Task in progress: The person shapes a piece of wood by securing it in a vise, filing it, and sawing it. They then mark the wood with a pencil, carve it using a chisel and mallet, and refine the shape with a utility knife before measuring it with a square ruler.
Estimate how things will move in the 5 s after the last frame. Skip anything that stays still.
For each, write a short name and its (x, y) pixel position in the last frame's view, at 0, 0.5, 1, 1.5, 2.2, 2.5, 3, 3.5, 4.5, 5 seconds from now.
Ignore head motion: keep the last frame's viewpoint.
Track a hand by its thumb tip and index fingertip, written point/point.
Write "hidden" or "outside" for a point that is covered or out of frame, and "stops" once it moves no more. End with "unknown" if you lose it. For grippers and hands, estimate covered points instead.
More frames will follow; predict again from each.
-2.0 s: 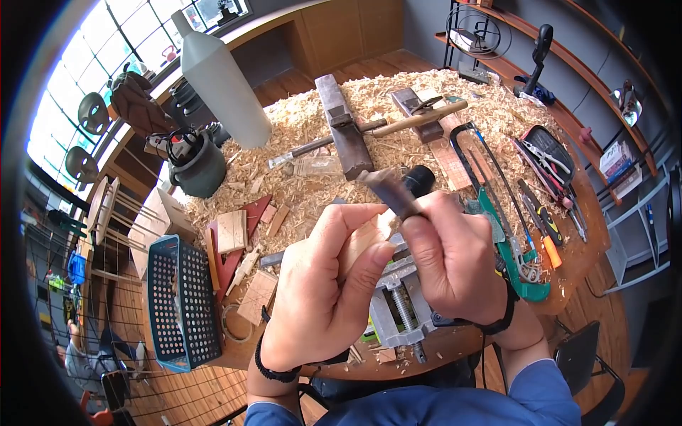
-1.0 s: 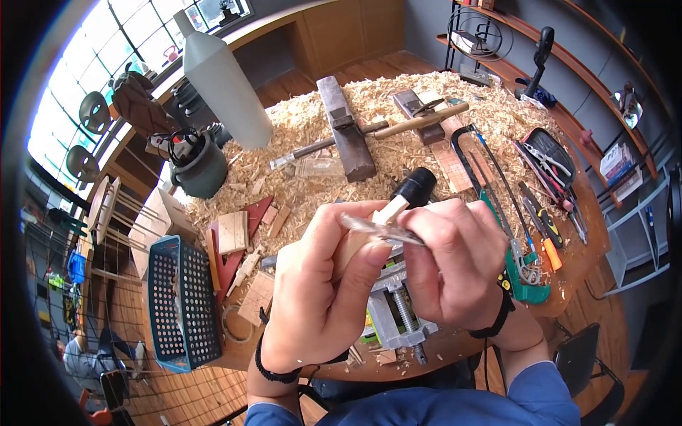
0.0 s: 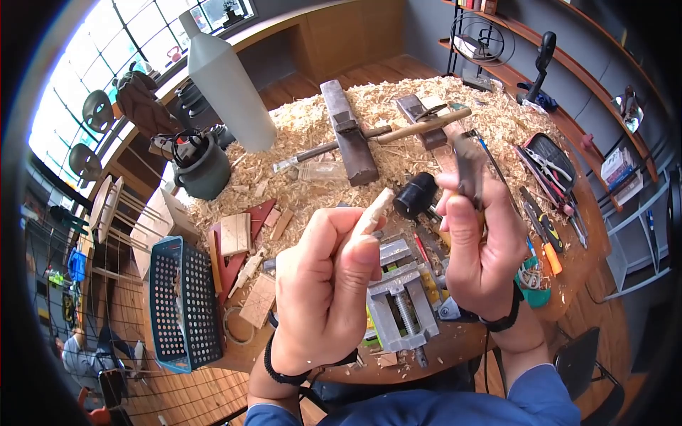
small carved wooden piece: (362, 226) (381, 236) (381, 238) (379, 241) (380, 240) (377, 241) (378, 238) (384, 235) (380, 241) (384, 236)
yellow utility knife: (472, 186) (427, 210) (424, 208) (428, 208) (420, 208) (408, 219) (417, 208) (421, 207) (406, 220) (422, 208)
left hand: (374, 237)/(372, 226) (390, 243)/(385, 233) (395, 249)/(381, 227) (395, 254)/(383, 231) (395, 250)/(382, 229) (392, 249)/(383, 231) (390, 248)/(383, 234) (387, 242)/(383, 233) (390, 249)/(382, 231) (389, 248)/(386, 231)
right hand: (449, 196)/(443, 181) (429, 223)/(416, 224) (415, 230)/(411, 229) (429, 222)/(418, 230) (418, 226)/(414, 231) (402, 238)/(406, 237) (416, 226)/(414, 232) (421, 223)/(416, 232) (402, 241)/(405, 240) (420, 226)/(416, 234)

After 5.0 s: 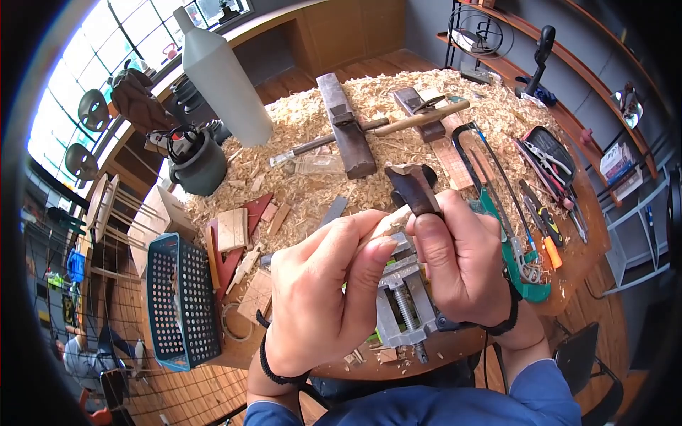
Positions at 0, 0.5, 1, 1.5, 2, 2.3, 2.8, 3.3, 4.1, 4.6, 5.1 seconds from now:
small carved wooden piece: (382, 229) (384, 230) (384, 233) (382, 234) (382, 232) (384, 227) (386, 227) (386, 227) (355, 233) (370, 229) (357, 226)
yellow utility knife: (421, 199) (420, 201) (422, 202) (404, 216) (411, 207) (409, 206) (416, 201) (412, 203) (398, 240) (386, 237) (397, 229)
left hand: (387, 241)/(383, 224) (388, 241)/(385, 224) (385, 240)/(383, 227) (387, 243)/(383, 229) (387, 240)/(384, 226) (387, 238)/(386, 215) (389, 237)/(389, 211) (390, 236)/(386, 209) (380, 243)/(366, 206) (382, 242)/(375, 213) (378, 234)/(356, 209)
right hand: (419, 218)/(415, 226) (417, 220)/(413, 226) (413, 226)/(412, 226) (395, 236)/(402, 234) (401, 229)/(406, 225) (407, 227)/(410, 228) (408, 226)/(411, 224) (405, 226)/(413, 229) (404, 242)/(401, 214) (400, 246)/(400, 208) (415, 232)/(412, 202)

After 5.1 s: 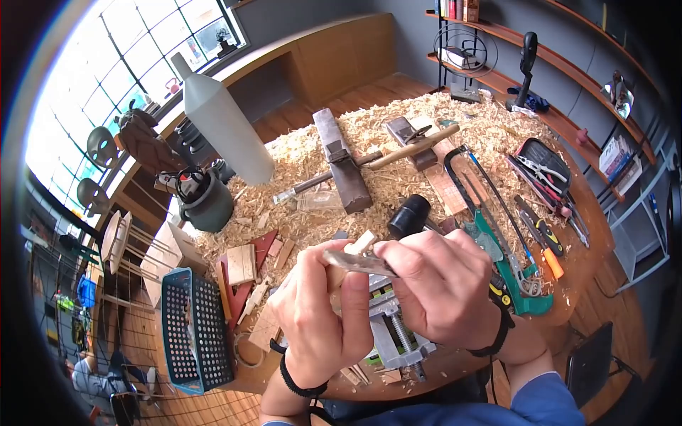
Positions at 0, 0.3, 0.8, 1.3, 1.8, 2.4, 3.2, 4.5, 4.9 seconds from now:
small carved wooden piece: (343, 264) (338, 271) (343, 266) (339, 266) (354, 256) (361, 261) (367, 262) stops
yellow utility knife: (377, 265) (369, 264) (390, 235) (376, 243) (378, 247) (397, 239) (405, 233) (393, 238) (397, 235)
left hand: (360, 271)/(342, 249) (360, 270)/(339, 250) (362, 271)/(345, 251) (353, 268)/(346, 252) (349, 265)/(359, 256) (353, 264)/(369, 268) (363, 270)/(362, 270) stops
right hand: (395, 266)/(388, 241) (388, 273)/(376, 243) (397, 252)/(392, 233) (390, 255)/(384, 233) (400, 246)/(395, 221) (399, 251)/(393, 257) (406, 245)/(400, 257) (391, 252)/(392, 258) (391, 256)/(394, 262)

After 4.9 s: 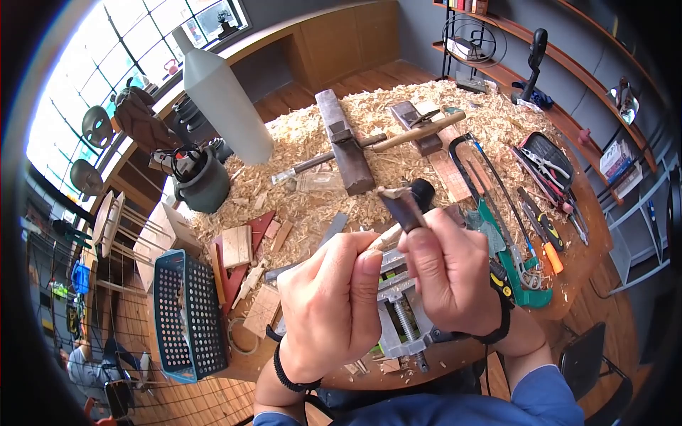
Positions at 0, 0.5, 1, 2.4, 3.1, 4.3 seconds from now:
small carved wooden piece: (380, 242) (378, 246) (368, 235) (380, 244) (378, 247) (375, 233)
yellow utility knife: (410, 216) (396, 231) (393, 246) (417, 215) (393, 230) (386, 240)
right hand: (404, 238)/(405, 245) (391, 254)/(396, 258) (394, 253)/(393, 231) (413, 236)/(414, 233) (390, 254)/(399, 258) (405, 250)/(398, 225)

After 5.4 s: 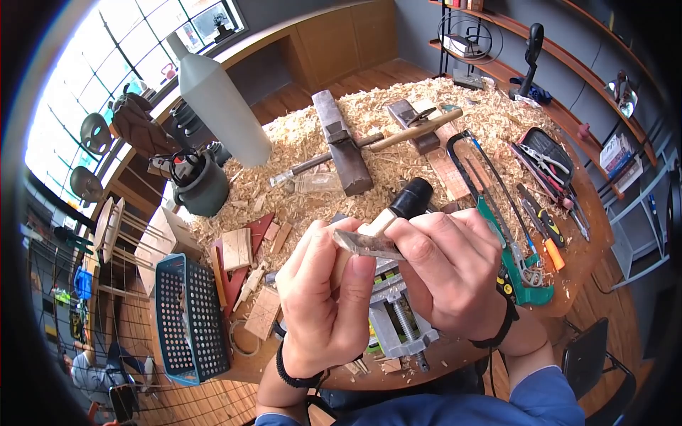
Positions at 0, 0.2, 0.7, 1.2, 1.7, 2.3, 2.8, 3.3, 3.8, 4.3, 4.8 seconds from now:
small carved wooden piece: (354, 245) (359, 245) (347, 246) (342, 233) (318, 214) (328, 218) (323, 212) (329, 214) (361, 229) (359, 234) (357, 235)
yellow utility knife: (386, 249) (386, 244) (388, 255) (438, 211) (449, 188) (434, 192) (411, 353) (439, 342) (410, 218) (451, 193) (439, 195)
left hand: (368, 257)/(357, 230) (372, 249)/(355, 225) (360, 256)/(347, 228) (351, 240)/(341, 225) (319, 216)/(323, 197) (329, 216)/(328, 202) (323, 212)/(325, 200) (323, 213)/(326, 199) (361, 236)/(351, 217) (361, 243)/(357, 221) (353, 247)/(352, 204)
right hand: (399, 256)/(391, 220) (398, 250)/(394, 221) (399, 251)/(390, 226) (416, 223)/(411, 202) (429, 202)/(423, 188) (422, 204)/(417, 191) (365, 386)/(366, 369) (384, 411)/(394, 362) (410, 226)/(407, 198) (429, 190)/(431, 173) (425, 203)/(428, 187)

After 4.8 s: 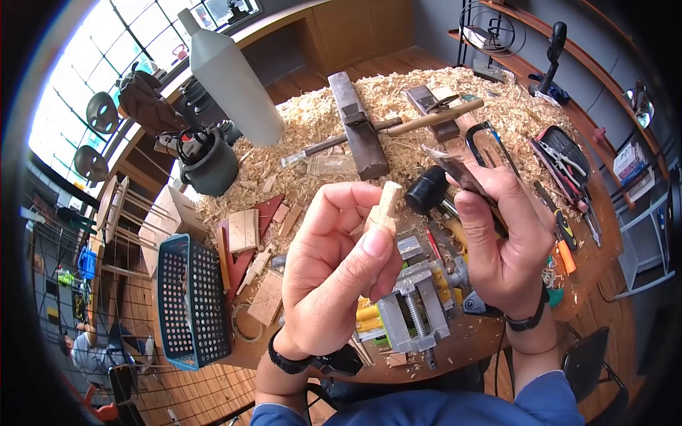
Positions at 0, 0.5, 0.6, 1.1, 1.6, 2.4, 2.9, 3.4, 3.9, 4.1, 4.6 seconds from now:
small carved wooden piece: (380, 222) (379, 226) (379, 226) (374, 212) (379, 224) (345, 223) (336, 223) (334, 224) (333, 226) (332, 226) (346, 215)
yellow utility knife: (471, 184) (465, 195) (464, 196) (448, 195) (454, 191) (410, 215) (406, 221) (404, 226) (404, 226) (404, 228) (413, 222)
left hand: (376, 236)/(375, 188) (395, 246)/(382, 210) (396, 244)/(382, 207) (377, 220)/(390, 186) (357, 204)/(405, 187) (362, 204)/(374, 210) (359, 208)/(362, 196) (355, 207)/(355, 211) (354, 207)/(353, 216) (355, 208)/(354, 213) (351, 226)/(360, 196)
right hand: (455, 192)/(460, 175) (449, 201)/(452, 182) (449, 200)/(451, 182) (449, 208)/(442, 176) (459, 202)/(448, 131) (425, 231)/(409, 165) (423, 240)/(401, 172) (420, 244)/(398, 177) (419, 246)/(399, 177) (419, 247)/(398, 174) (409, 243)/(394, 175)

